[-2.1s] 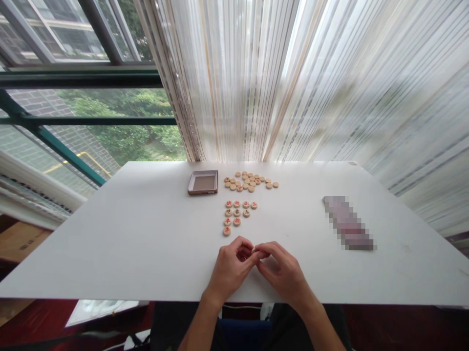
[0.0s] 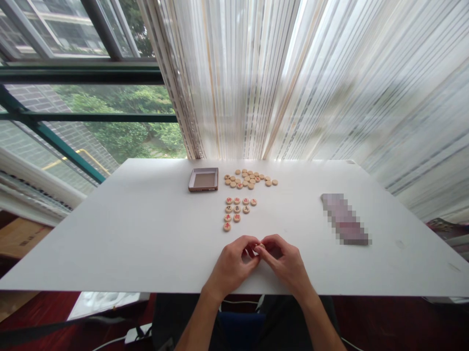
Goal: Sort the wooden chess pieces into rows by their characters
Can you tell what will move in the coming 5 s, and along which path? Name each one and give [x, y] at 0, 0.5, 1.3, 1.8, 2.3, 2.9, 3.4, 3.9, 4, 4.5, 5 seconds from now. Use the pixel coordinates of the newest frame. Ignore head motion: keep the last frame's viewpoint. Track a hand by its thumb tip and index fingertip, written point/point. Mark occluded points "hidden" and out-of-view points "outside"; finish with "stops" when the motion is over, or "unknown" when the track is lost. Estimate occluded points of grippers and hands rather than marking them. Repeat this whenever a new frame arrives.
round wooden chess piece with black character: [257, 251] [259, 249] [259, 244] [256, 238] [255, 240] [257, 245] [258, 245] [258, 246] [258, 245] [258, 239] [260, 244]
small white cotton swab: [254, 253] [256, 252] [259, 238] [250, 242] [250, 239] [249, 241] [249, 240] [250, 240] [250, 240] [251, 242] [255, 248]
left hand: [258, 253]/[262, 247] [261, 255]/[261, 249] [259, 251]/[261, 240] [256, 246]/[258, 231] [257, 246]/[258, 235] [258, 247]/[254, 243] [257, 245]/[255, 243] [256, 245]/[256, 242] [255, 244]/[257, 241] [256, 245]/[257, 235] [258, 251]/[260, 241]
right hand: [259, 247]/[261, 246] [260, 245]/[260, 248] [265, 243]/[261, 238] [262, 245]/[259, 236] [262, 247]/[257, 236] [260, 252]/[255, 244] [259, 252]/[255, 244] [261, 251]/[256, 243] [260, 251]/[257, 242] [263, 246]/[257, 235] [261, 246]/[260, 241]

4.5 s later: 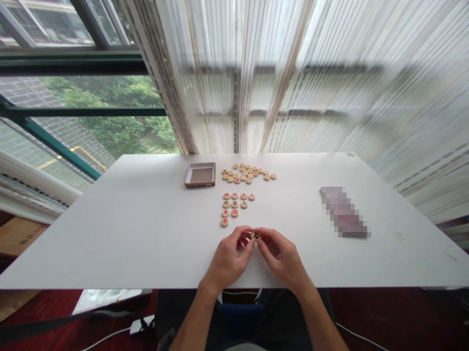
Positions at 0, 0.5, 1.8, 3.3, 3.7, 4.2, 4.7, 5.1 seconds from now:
round wooden chess piece with black character: [255, 235] [257, 240] [254, 243] [234, 223] stops
left hand: [254, 241]/[255, 230] [255, 246]/[258, 236] [251, 249]/[253, 242] [223, 236]/[226, 236] stops
right hand: [261, 242]/[254, 231] [259, 241]/[257, 237] [259, 242]/[256, 241] [237, 226]/[233, 225] stops

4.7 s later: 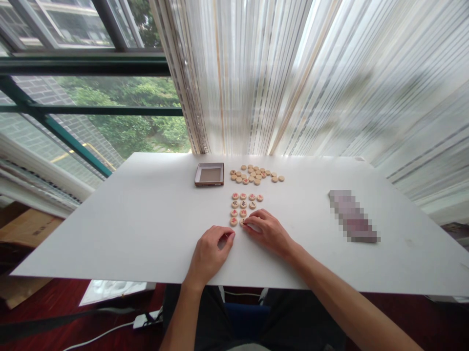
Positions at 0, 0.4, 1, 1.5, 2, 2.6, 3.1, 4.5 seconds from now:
round wooden chess piece with red character: [245, 181] [245, 181] [245, 181] [245, 181] [245, 181] [246, 181] [250, 178] [268, 183]
left hand: [232, 235]/[235, 235] [232, 235]/[234, 235] [232, 204]/[234, 202] [246, 178]/[246, 175] [248, 184]/[248, 182] [247, 184]/[249, 182] [251, 183]/[252, 178] [271, 187]/[268, 182]
right hand: [246, 226]/[243, 224] [246, 226]/[244, 224] [270, 184]/[267, 184] [279, 179]/[276, 181] [282, 179]/[279, 178] [282, 180]/[279, 179] [279, 181]/[276, 180] [271, 185]/[268, 180]

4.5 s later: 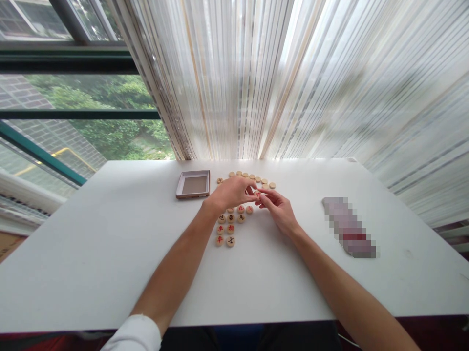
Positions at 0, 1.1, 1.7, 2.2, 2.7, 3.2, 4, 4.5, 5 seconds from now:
right hand: [261, 196]/[257, 191] [259, 199]/[257, 193] [258, 200]/[256, 194] stops

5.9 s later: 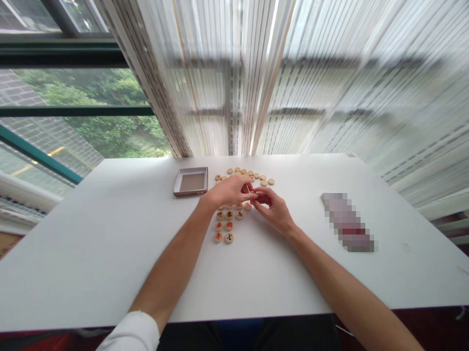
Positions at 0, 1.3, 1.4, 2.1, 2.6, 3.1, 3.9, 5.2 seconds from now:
left hand: [258, 196]/[252, 195] [256, 197]/[245, 203] [254, 197]/[245, 203] [255, 197]/[250, 200] [254, 199]/[249, 204] stops

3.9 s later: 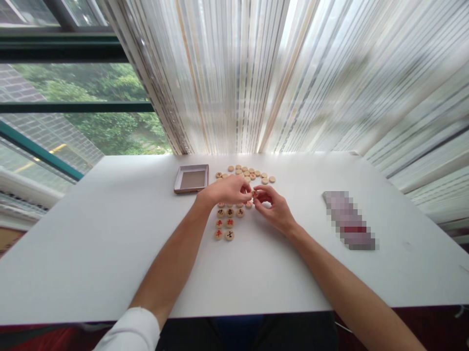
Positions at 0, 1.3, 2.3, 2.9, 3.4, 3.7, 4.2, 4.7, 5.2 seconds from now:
round wooden chess piece with red character: [254, 194] [254, 195] [254, 194] [254, 194] [254, 197] [255, 198] [253, 195] [256, 202] [252, 213]
right hand: [255, 200]/[254, 190] [253, 200]/[253, 193] [253, 201]/[253, 191] [254, 199]/[254, 193] [254, 197]/[254, 196] [255, 197]/[254, 195] [253, 203]/[252, 193] [256, 208]/[257, 202] [256, 217]/[253, 214]

